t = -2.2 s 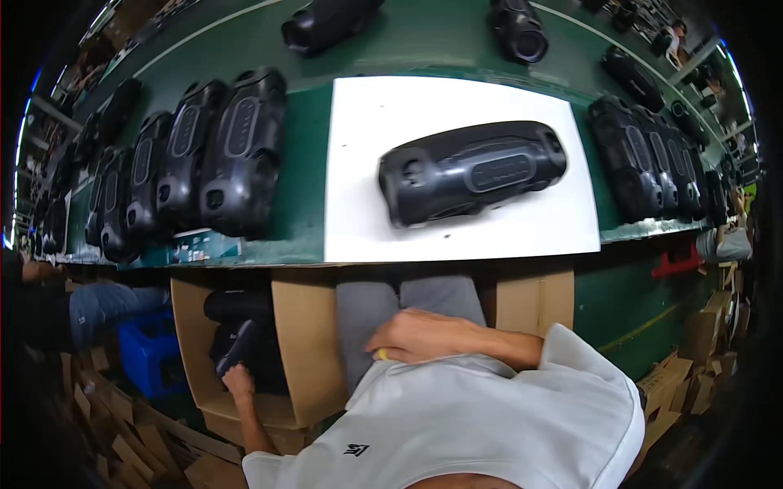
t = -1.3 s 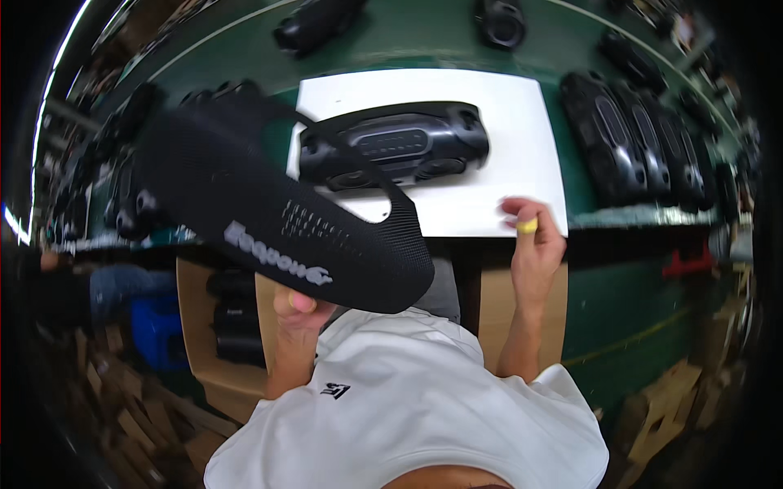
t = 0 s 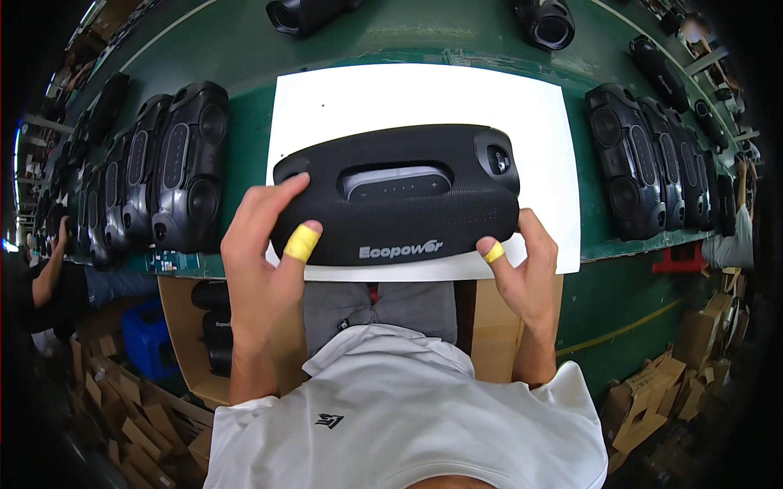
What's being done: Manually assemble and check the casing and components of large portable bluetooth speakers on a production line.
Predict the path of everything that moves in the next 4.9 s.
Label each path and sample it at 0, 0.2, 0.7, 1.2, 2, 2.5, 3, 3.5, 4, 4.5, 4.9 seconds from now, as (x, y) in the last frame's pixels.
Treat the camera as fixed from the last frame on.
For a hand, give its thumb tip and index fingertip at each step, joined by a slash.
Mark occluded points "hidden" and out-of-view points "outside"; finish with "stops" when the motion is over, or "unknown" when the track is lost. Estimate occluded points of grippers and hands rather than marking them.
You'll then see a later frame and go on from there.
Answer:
black portable speaker: (396, 187) (399, 190) (387, 181) (396, 181) (395, 180) (366, 173) (361, 179) (383, 185) (408, 138) (372, 174) (369, 175)
black Ecopower mesh cover: (396, 196) (400, 192) (390, 186) (398, 185) (398, 184) (379, 179) (370, 179) (390, 185) (408, 138) (375, 173) (375, 176)
left hand: (310, 225)/(306, 178) (327, 240)/(321, 190) (327, 244)/(330, 187) (379, 128)/(385, 118) (391, 140)/(391, 118) (341, 202)/(335, 144) (338, 222)/(315, 141) (343, 224)/(325, 144) (332, 137)/(358, 157) (341, 180)/(310, 97) (352, 223)/(341, 126)
right hand: (475, 237)/(499, 226) (477, 248)/(523, 187) (446, 246)/(452, 156) (455, 230)/(453, 154) (461, 185)/(469, 126) (360, 147)/(378, 143) (354, 125)/(390, 138) (341, 149)/(368, 147) (453, 153)/(430, 172) (449, 211)/(422, 118) (375, 174)/(397, 111)

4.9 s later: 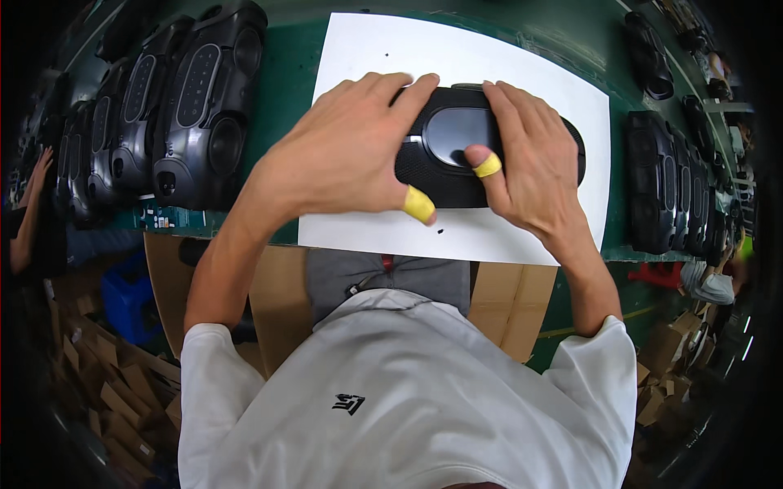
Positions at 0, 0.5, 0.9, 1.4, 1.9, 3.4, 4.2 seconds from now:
black portable speaker: (459, 147) (461, 145) (465, 140) (461, 149) (460, 149) (477, 159) (462, 146)
black Ecopower mesh cover: (459, 147) (461, 145) (465, 140) (461, 149) (460, 149) (477, 159) (462, 146)
left hand: (418, 193)/(429, 83) (443, 133)/(449, 76) (444, 100)/(438, 81) (442, 111)/(440, 86) (421, 74)/(389, 92) (394, 86)/(392, 77) (362, 103)/(369, 76)
right hand: (461, 145)/(494, 84) (488, 121)/(495, 91) (485, 104)/(497, 111) (545, 111)/(535, 115) (556, 113)/(540, 118) (570, 119)/(545, 128) (603, 132)/(564, 120)

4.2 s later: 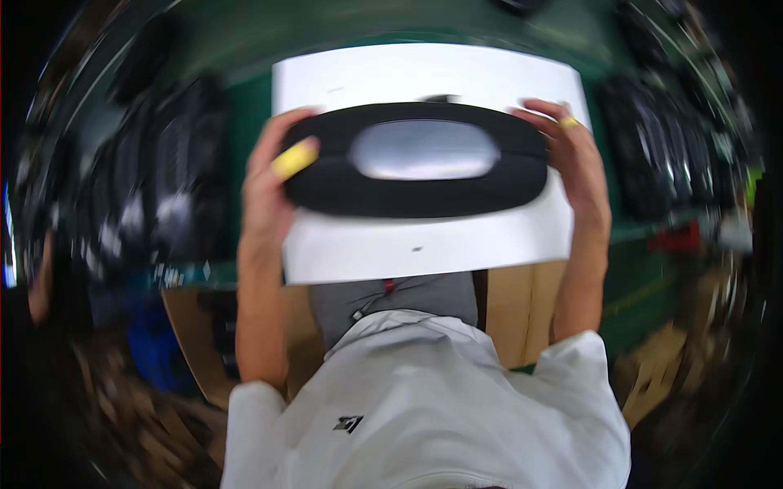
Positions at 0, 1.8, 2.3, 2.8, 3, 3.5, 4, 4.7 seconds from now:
black portable speaker: (416, 159) (442, 89) outside outside outside outside outside outside
black Ecopower mesh cover: (416, 159) (442, 89) outside outside outside outside outside outside
black portable speaker: (520, 5) (520, 5) (520, 5) (520, 5) (520, 5) (520, 5) (520, 5) (550, 10)
black portable speaker: (642, 37) (642, 37) (642, 37) (642, 37) (642, 37) (642, 37) (659, 24) (669, 54)
left hand: (309, 141)/(314, 113) (305, 1)/(326, 31) outside outside outside outside outside outside
right hand: (567, 105)/(526, 104) (612, 82)/(574, 7) outside/(497, 12) outside/(498, 3) outside (662, 75)/(661, 76) (672, 54)/(677, 61) (677, 53)/(675, 71)

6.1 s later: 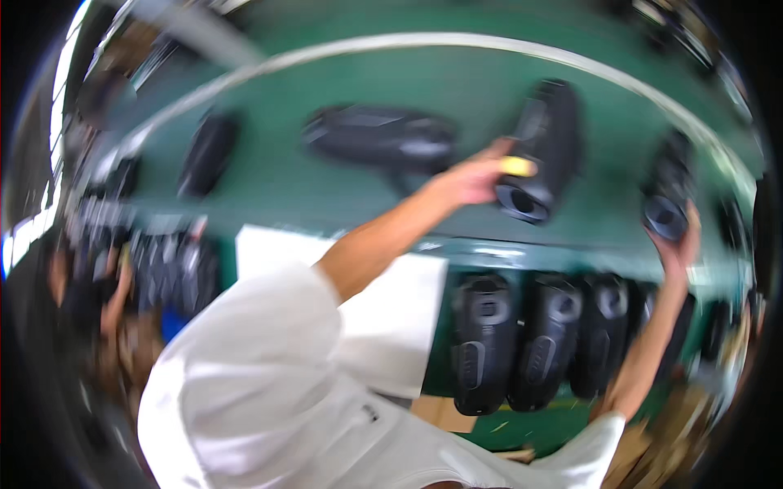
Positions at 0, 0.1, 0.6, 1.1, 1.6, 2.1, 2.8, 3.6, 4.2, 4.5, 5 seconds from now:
black portable speaker: (541, 152) (522, 166) (240, 274) (234, 279) (242, 299) (230, 306) (230, 331) (266, 295) (241, 305) stops
black portable speaker: (669, 186) (674, 194) (388, 310) (353, 316) (413, 335) (452, 333) (395, 340) stops
black Ecopower mesh cover: hidden hidden hidden hidden hidden hidden hidden hidden (207, 365) (235, 351) (225, 356)
left hand: (526, 169)/(534, 146) (497, 201)/(503, 151) (223, 335)/(224, 271) (213, 334)/(216, 297) (227, 341)/(233, 307) (227, 334)/(224, 296) (257, 340)/(248, 299) (233, 247)/(248, 230) (225, 333)/(223, 327) (246, 353)/(247, 345) (224, 349)/(222, 340)
right hand: (690, 202)/(678, 192) (699, 217)/(685, 206) (469, 407)/(488, 323) (386, 387)/(406, 345) (445, 389)/(459, 352) (462, 382)/(475, 350) (296, 366)/(329, 338) (331, 315)/(358, 268) (388, 271)/(404, 246) (364, 338)/(380, 324) (228, 332)/(226, 321)

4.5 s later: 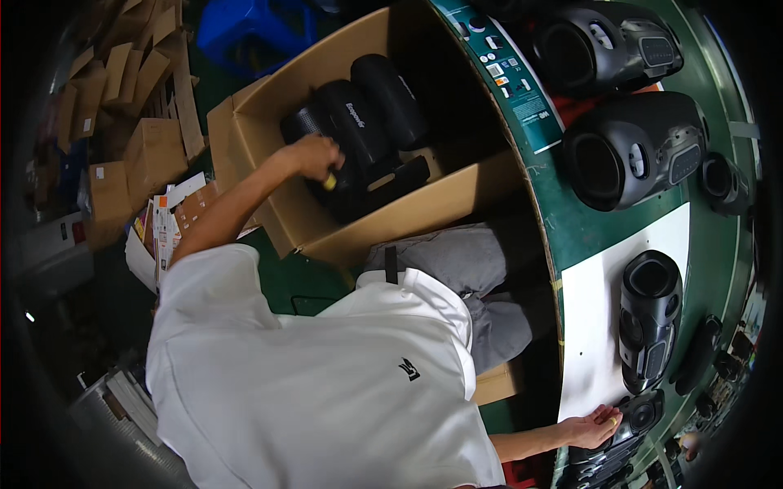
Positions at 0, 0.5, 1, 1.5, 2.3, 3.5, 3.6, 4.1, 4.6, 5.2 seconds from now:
black Ecopower mesh cover: (316, 153) (322, 165) (311, 150) (317, 152) (306, 152) (276, 156) (276, 156) (324, 137) (330, 137) (398, 274)
stack of black mesh covers: (355, 128) (355, 128) (366, 136) (369, 143) (357, 148) (361, 128) (353, 127) (383, 138) (383, 138) hidden
left hand: (324, 172)/(336, 162) (321, 145)/(332, 129) (348, 135)/(352, 120) (351, 137)/(354, 121) (330, 142)/(333, 128) (269, 141)/(273, 123) (274, 144)/(278, 125) (303, 146)/(305, 128) (304, 139)/(302, 125) (331, 129)/(357, 90)
right hand: (620, 417)/(622, 409) (549, 269)/(561, 245) (336, 175)/(372, 137) (346, 168)/(379, 130) (339, 175)/(354, 149) (363, 144)/(389, 117) (356, 141)/(382, 108) (316, 180)/(332, 166) (349, 152)/(371, 140) (469, 277)/(461, 219)

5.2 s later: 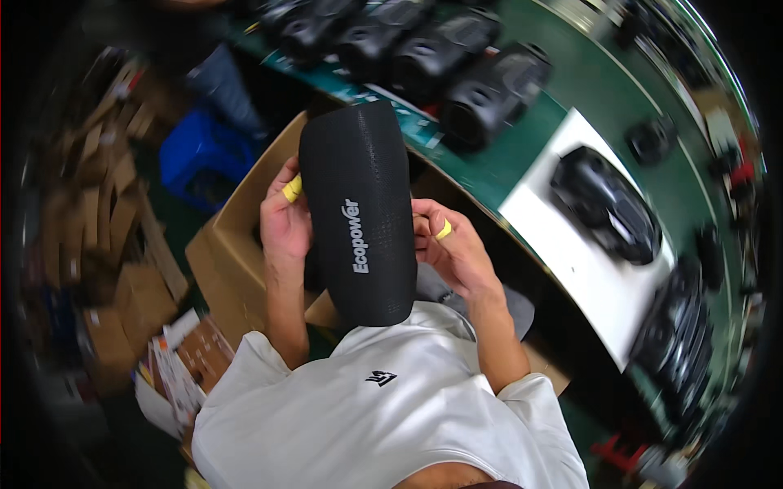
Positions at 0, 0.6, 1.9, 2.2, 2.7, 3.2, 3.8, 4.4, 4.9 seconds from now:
black portable speaker: (607, 204) (607, 204) (607, 204) (609, 217) (604, 219) (596, 218) (614, 212) (604, 209) (617, 196)
black Ecopower mesh cover: (358, 214) (571, 308) (619, 216) (615, 215) (612, 216) (606, 216) (619, 208) (610, 206) (623, 197)
left hand: (296, 181)/(304, 153) (572, 278)/(572, 270) (579, 218)/(622, 190) (571, 214)/(616, 188) (624, 186)/(621, 180) (624, 179)/(630, 171) (593, 213)/(618, 187) (588, 193)/(599, 155) (617, 197)/(596, 211)
right hand: (416, 223)/(399, 203) (583, 352)/(595, 335) (617, 274)/(650, 229) (608, 267)/(644, 227) (613, 259)/(641, 225) (627, 254)/(657, 223) (633, 250)/(635, 216) (636, 246)/(662, 243) (638, 206)/(622, 207)

